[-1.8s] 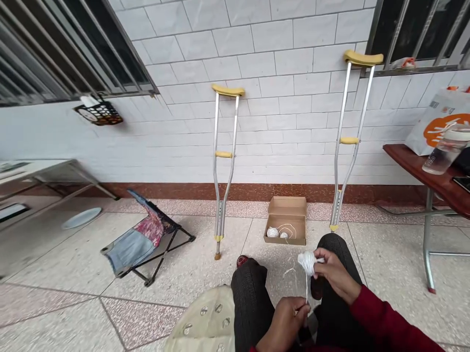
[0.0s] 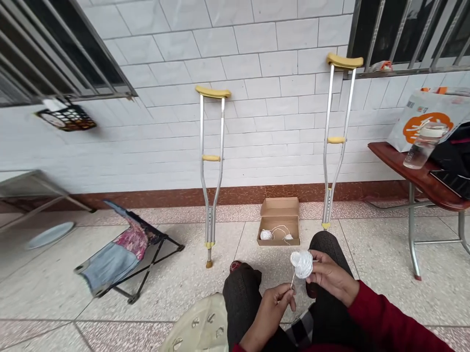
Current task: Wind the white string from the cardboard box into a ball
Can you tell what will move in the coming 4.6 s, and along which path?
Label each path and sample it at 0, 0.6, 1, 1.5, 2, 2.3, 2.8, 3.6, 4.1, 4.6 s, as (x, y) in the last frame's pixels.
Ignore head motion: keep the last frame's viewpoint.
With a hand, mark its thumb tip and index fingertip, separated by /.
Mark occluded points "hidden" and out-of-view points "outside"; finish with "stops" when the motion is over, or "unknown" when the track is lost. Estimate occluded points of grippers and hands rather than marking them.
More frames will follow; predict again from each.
white string ball: (303, 264) (296, 290) (296, 258) (294, 311) (289, 287) (295, 283) (288, 321) (295, 311) (289, 278) (292, 280)
left hand: (295, 286)/(295, 305) (290, 302)/(284, 323) (297, 301)/(292, 323) (285, 295)/(280, 317) (284, 301)/(278, 320) (286, 292)/(284, 316) (284, 297)/(279, 319) (286, 294)/(284, 312) (292, 311)/(290, 322) (288, 293)/(289, 308)
right hand: (303, 267)/(300, 260) (301, 294)/(297, 283) (297, 263)/(301, 258) (299, 318)/(294, 302) (290, 293)/(292, 277) (295, 286)/(293, 276) (294, 328)/(290, 309) (299, 318)/(295, 302) (291, 283)/(287, 271) (294, 286)/(289, 274)

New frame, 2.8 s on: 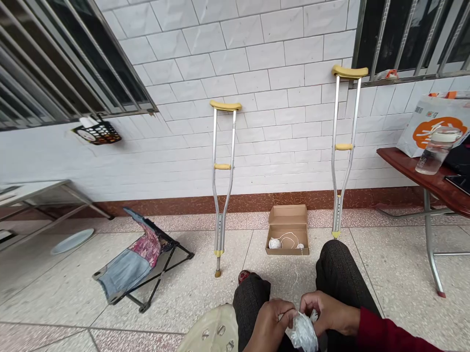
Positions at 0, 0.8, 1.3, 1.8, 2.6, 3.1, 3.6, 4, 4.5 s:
white string ball: (303, 331) (310, 321) (303, 286) (307, 288) (303, 261) (305, 276) (304, 311) (304, 295) (303, 256)
left hand: (299, 305)/(294, 329) (301, 302)/(299, 321) (307, 322)/(305, 334) (302, 301)/(304, 318) (299, 307)/(303, 318) (299, 294)/(301, 309) (295, 300)/(297, 311) (291, 286)/(298, 292) (296, 295)/(298, 307)
right hand: (311, 339)/(305, 319) (315, 329)/(310, 311) (306, 291)/(300, 278) (309, 293)/(303, 282) (306, 271)/(302, 260) (306, 287)/(305, 274) (309, 318)/(305, 302) (310, 304)/(301, 288) (303, 265)/(301, 252)

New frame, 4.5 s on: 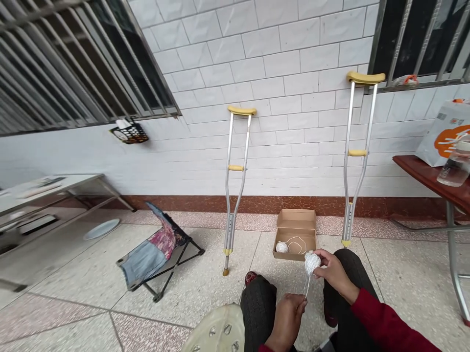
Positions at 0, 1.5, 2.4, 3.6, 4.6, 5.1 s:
white string ball: (312, 263) (315, 260) (306, 247) (310, 258) (312, 299) (312, 282)
left hand: (304, 302)/(306, 315) (285, 278)/(288, 286) (310, 258)/(308, 245) (319, 262)/(320, 261) (301, 285)/(302, 303) (306, 304)/(304, 325)
right hand: (312, 272)/(310, 258) (318, 267)/(315, 256) (307, 250)/(304, 237) (312, 266)/(306, 248) (312, 314)/(309, 293) (316, 292)/(316, 279)

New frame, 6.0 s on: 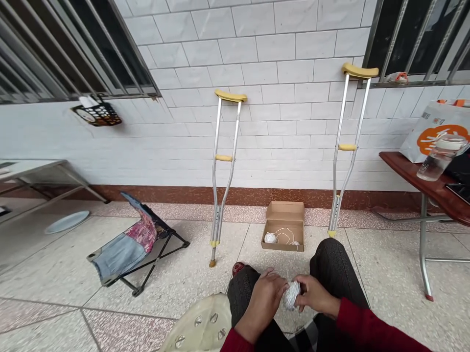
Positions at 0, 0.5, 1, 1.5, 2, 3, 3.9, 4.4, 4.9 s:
white string ball: (292, 294) (300, 253) (300, 284) (300, 257) (322, 229) (304, 242) (297, 290) (312, 270) (298, 306)
left hand: (290, 284)/(289, 297) (302, 293)/(300, 316) (292, 278)/(290, 298) (283, 269)/(288, 272) (270, 265)/(274, 265) (301, 298)/(301, 323) (290, 294)/(289, 307) (297, 294)/(294, 314) (287, 288)/(287, 298)
right hand: (295, 304)/(293, 291) (300, 264)/(302, 253) (303, 298)/(296, 272) (303, 260)/(298, 249) (322, 234)/(319, 222) (304, 251)/(304, 239) (299, 299)/(295, 283) (314, 276)/(307, 263) (304, 315)/(296, 301)

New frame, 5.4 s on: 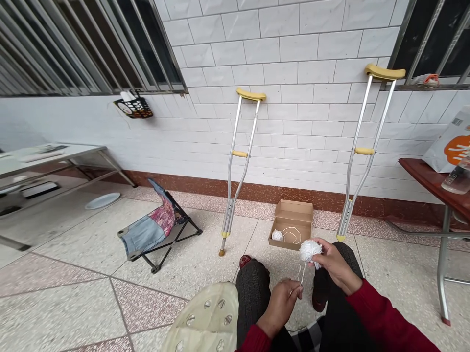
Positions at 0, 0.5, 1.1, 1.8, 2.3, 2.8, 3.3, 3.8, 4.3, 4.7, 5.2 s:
white string ball: (310, 251) (305, 296) (308, 253) (308, 301) (310, 260) (307, 298) (309, 254) (307, 299) (306, 251) (303, 285) (308, 245)
left hand: (304, 286)/(303, 302) (297, 277)/(294, 287) (304, 290)/(304, 306) (296, 280)/(296, 290) (304, 292)/(304, 303) (297, 281)/(299, 289) (302, 292)/(301, 307) (294, 281)/(296, 290) (302, 291)/(302, 304) (291, 268)/(293, 276) (305, 280)/(304, 291)
right hand: (310, 258)/(307, 243) (308, 308)/(300, 289) (307, 257)/(308, 247) (313, 310)/(304, 292) (310, 272)/(311, 259) (310, 308)/(300, 290) (309, 258)/(311, 251) (309, 307)/(302, 292) (308, 263)/(307, 248) (304, 296)/(302, 283) (308, 254)/(310, 244)

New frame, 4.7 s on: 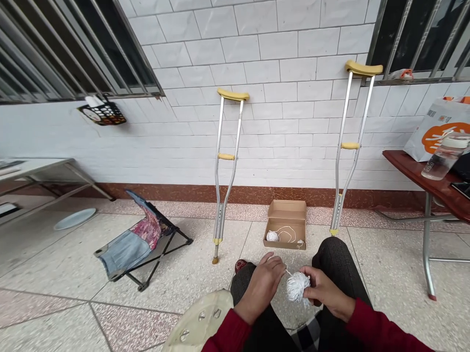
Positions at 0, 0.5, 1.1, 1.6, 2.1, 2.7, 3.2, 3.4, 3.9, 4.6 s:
white string ball: (298, 286) (302, 244) (305, 274) (308, 271) (313, 237) (307, 269) (304, 303) (307, 277) (304, 299) (300, 275)
left hand: (286, 270)/(289, 278) (301, 280)/(300, 292) (295, 274)/(299, 280) (300, 289)/(299, 299) (307, 286)/(306, 301) (298, 279)/(299, 293) (297, 278)/(297, 290) (301, 279)/(302, 296) (297, 284)/(298, 293) (293, 287)/(293, 296)
right hand: (300, 298)/(297, 284) (303, 253)/(303, 243) (310, 284)/(299, 258) (310, 281)/(305, 265) (313, 243)/(311, 232) (310, 275)/(303, 259) (310, 306)/(301, 288) (311, 282)/(304, 266) (309, 304)/(303, 288) (304, 286)/(296, 265)

